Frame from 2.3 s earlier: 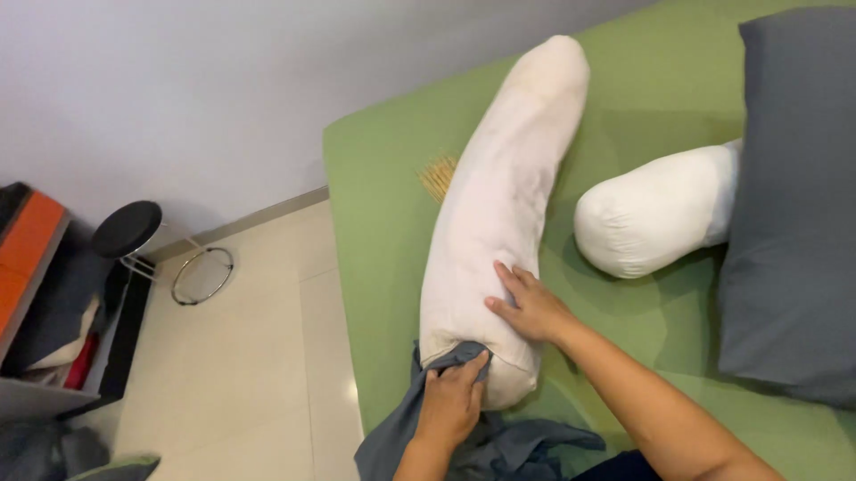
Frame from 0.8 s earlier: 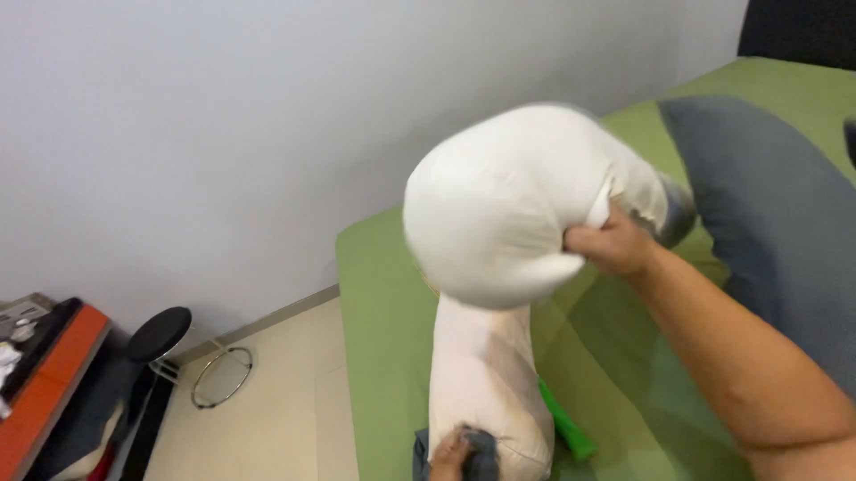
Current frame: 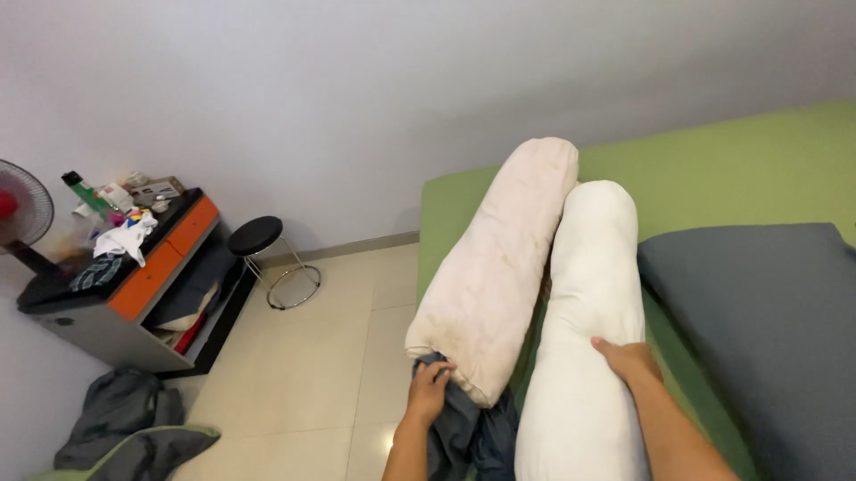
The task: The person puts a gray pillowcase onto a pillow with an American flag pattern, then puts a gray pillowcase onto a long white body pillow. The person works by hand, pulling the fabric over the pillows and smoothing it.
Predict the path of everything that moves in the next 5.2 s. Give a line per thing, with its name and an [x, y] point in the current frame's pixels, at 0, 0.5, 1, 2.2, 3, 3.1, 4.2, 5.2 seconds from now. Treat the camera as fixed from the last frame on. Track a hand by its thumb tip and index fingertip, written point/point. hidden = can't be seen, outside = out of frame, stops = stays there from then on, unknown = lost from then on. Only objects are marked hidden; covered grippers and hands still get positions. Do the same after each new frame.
long white bolster pillow: [588, 354] [678, 347] [625, 479] outside outside outside outside [530, 464]
gray bolster pillowcase: [449, 421] [454, 421] outside [362, 466] outside [409, 478] outside [386, 318]
left hand: [448, 371]/[452, 364] [449, 367]/[455, 364] [391, 389]/[401, 380] [288, 445]/[289, 444] outside outside outside/[420, 478] [418, 376]/[410, 345]
right hand: [594, 336]/[639, 345] [673, 249]/[681, 248] [749, 439]/[730, 397] [398, 442]/[385, 431] [470, 439]/[463, 427] [472, 447]/[467, 438] [448, 459]/[437, 404] [514, 386]/[543, 374]

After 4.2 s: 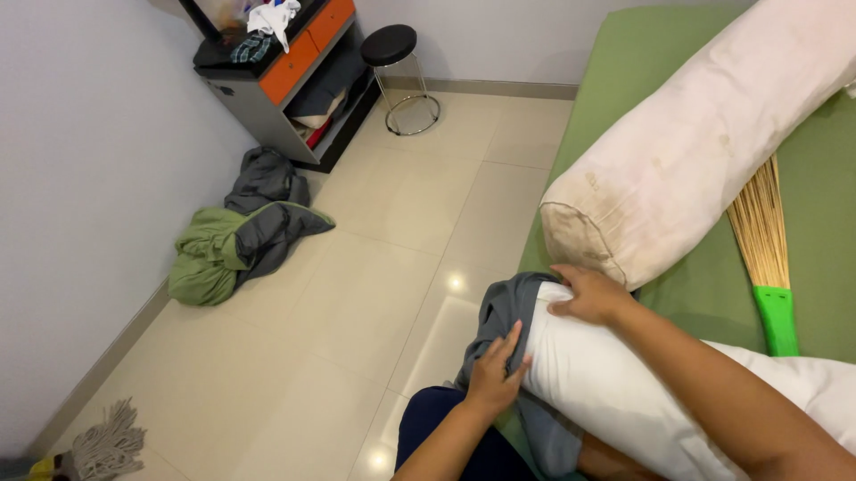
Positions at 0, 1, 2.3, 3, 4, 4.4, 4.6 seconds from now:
long white bolster pillow: [682, 408] [772, 344] [813, 351] outside outside outside outside
gray bolster pillowcase: [503, 321] [556, 148] [626, 159] [584, 182] [569, 191] [648, 188] [655, 176]
left hand: [526, 353]/[521, 321] [572, 223]/[570, 189] [657, 219]/[645, 198] [552, 207]/[589, 203] [652, 177]/[652, 173] [792, 289]/[795, 279] [762, 270]/[768, 261]
right hand: [550, 316]/[551, 265] [723, 263]/[773, 261] [730, 232]/[763, 246] [674, 259]/[694, 265] [666, 272]/[683, 224] [664, 266]/[664, 246] [689, 261]/[689, 251]

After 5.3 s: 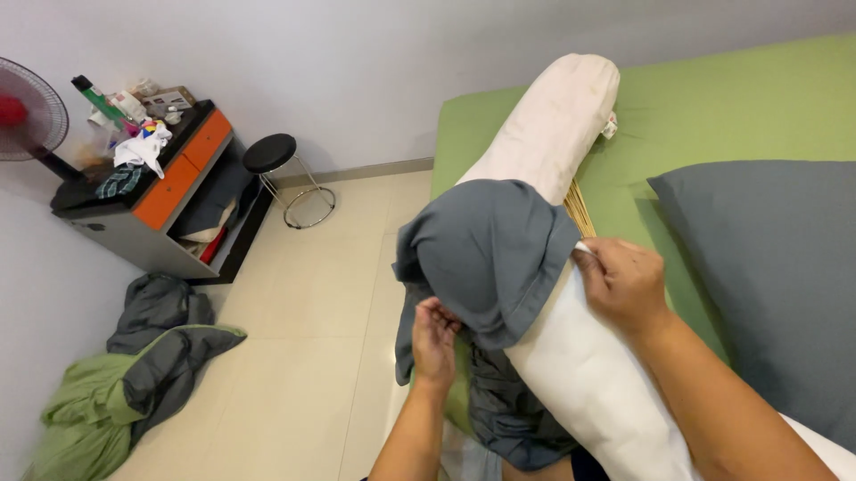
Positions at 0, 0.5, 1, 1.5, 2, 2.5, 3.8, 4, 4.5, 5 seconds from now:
long white bolster pillow: [602, 394] [622, 381] [619, 371] [607, 382] [604, 387] [599, 410] [596, 419] [598, 419] [593, 415] [582, 421]
gray bolster pillowcase: [481, 257] [516, 203] [534, 222] [517, 240] [472, 249] [469, 244] [497, 274] [494, 273] [489, 281] [482, 275]
left hand: [423, 308]/[450, 300] [409, 110]/[427, 97] [510, 291]/[487, 258] [532, 350]/[529, 331] [500, 343]/[447, 294] [510, 318]/[468, 264] [467, 278]/[470, 253] [469, 268]/[470, 259] [500, 337]/[497, 335] [436, 283]/[439, 274]
right hand: [575, 253]/[578, 248] [660, 256]/[658, 259] [649, 227]/[654, 228] [605, 236]/[611, 241] [546, 297]/[522, 275] [547, 310]/[542, 309] [554, 337]/[553, 317] [547, 342]/[541, 318] [560, 329]/[531, 267] [540, 348]/[499, 296]

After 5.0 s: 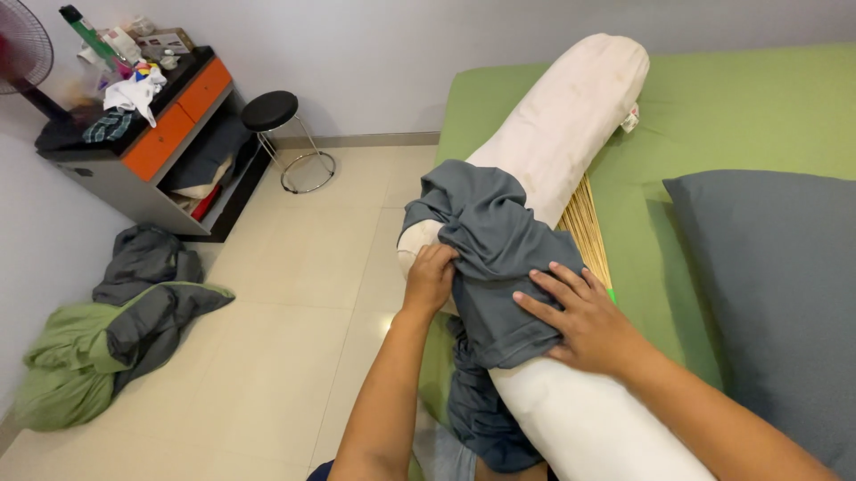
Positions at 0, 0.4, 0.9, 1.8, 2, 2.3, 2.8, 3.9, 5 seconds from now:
long white bolster pillow: [595, 421] [601, 410] [602, 408] [649, 367] [611, 386] [615, 400] [617, 409] [604, 410] [569, 365]
gray bolster pillowcase: [502, 261] [504, 265] [505, 256] [480, 206] [503, 228] [490, 218] [514, 228] [515, 280] [512, 283]
left hand: [450, 264]/[454, 255] [491, 344]/[482, 330] [496, 351]/[491, 332] [533, 302]/[543, 295] [479, 299]/[453, 276] [536, 267]/[542, 235] [565, 310]/[571, 293] [503, 257]/[500, 258] [461, 317]/[460, 314]
right hand: [554, 342]/[521, 285] [580, 324]/[546, 278] [582, 308]/[563, 258] [592, 365]/[567, 257] [547, 355]/[540, 309] [529, 372]/[514, 331] [550, 365]/[534, 347] [583, 349]/[577, 335] [541, 227]/[538, 223]

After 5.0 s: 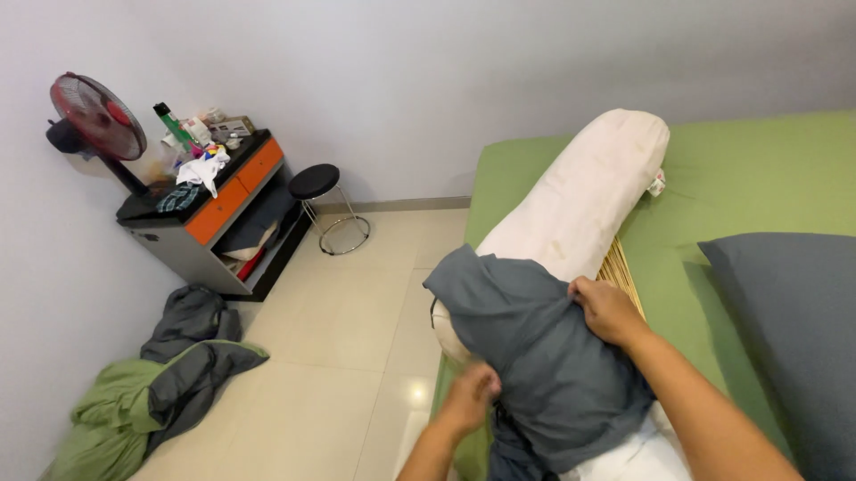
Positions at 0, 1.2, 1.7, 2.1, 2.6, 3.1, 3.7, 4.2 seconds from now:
long white bolster pillow: [615, 448] [697, 445] [655, 434] [658, 454] [660, 471] [695, 467] outside outside
gray bolster pillowcase: [548, 354] [576, 306] [564, 333] [545, 316] [557, 320] [568, 317] [602, 348] [597, 333]
left hand: [497, 388]/[495, 386] [555, 376]/[547, 355] [536, 271]/[520, 261] [615, 364]/[614, 363] [547, 351]/[545, 350] [519, 314]/[545, 288] [547, 276]/[547, 280] [513, 303]/[513, 297]
right hand: [575, 297]/[572, 293] [637, 366]/[624, 317] [592, 443]/[559, 394] [557, 435]/[538, 416] [589, 395]/[584, 380] [647, 380]/[614, 342] [685, 465]/[711, 464] [748, 447]/[743, 415]

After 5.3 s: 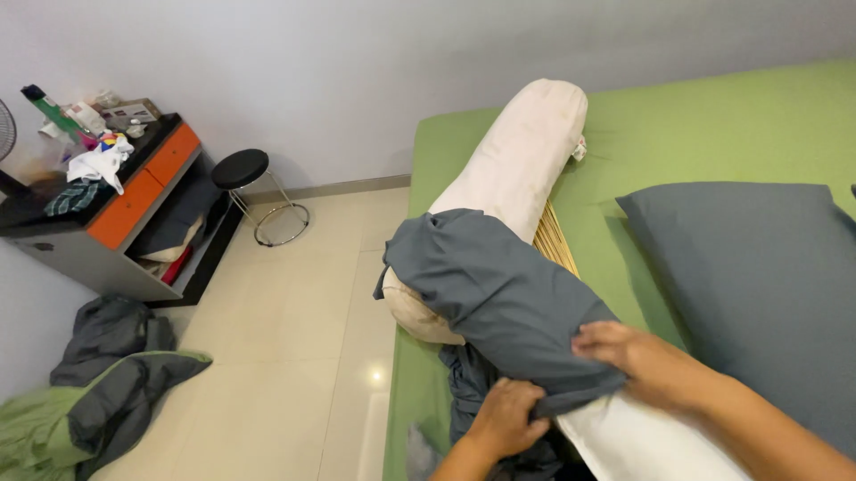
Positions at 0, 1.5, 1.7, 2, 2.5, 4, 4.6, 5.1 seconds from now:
long white bolster pillow: [615, 414] [644, 381] [612, 376] [582, 400] [626, 361] [568, 420] [552, 414] [583, 392]
gray bolster pillowcase: [508, 307] [583, 338] [559, 338] [531, 353] [582, 316] [522, 376] [512, 376] [548, 332]
left hand: [548, 421]/[537, 392] [581, 420]/[577, 392] [528, 424]/[520, 402] [453, 350]/[447, 333] [472, 300]/[470, 261] [478, 359]/[473, 356] [420, 332]/[422, 316] [478, 292]/[481, 281]
right hand: [629, 368]/[578, 335] [669, 387]/[656, 343] [692, 416]/[706, 398] [586, 352]/[601, 336] [608, 215]/[590, 209] [513, 311]/[517, 310] [520, 325]/[509, 307] [599, 269]/[578, 273]

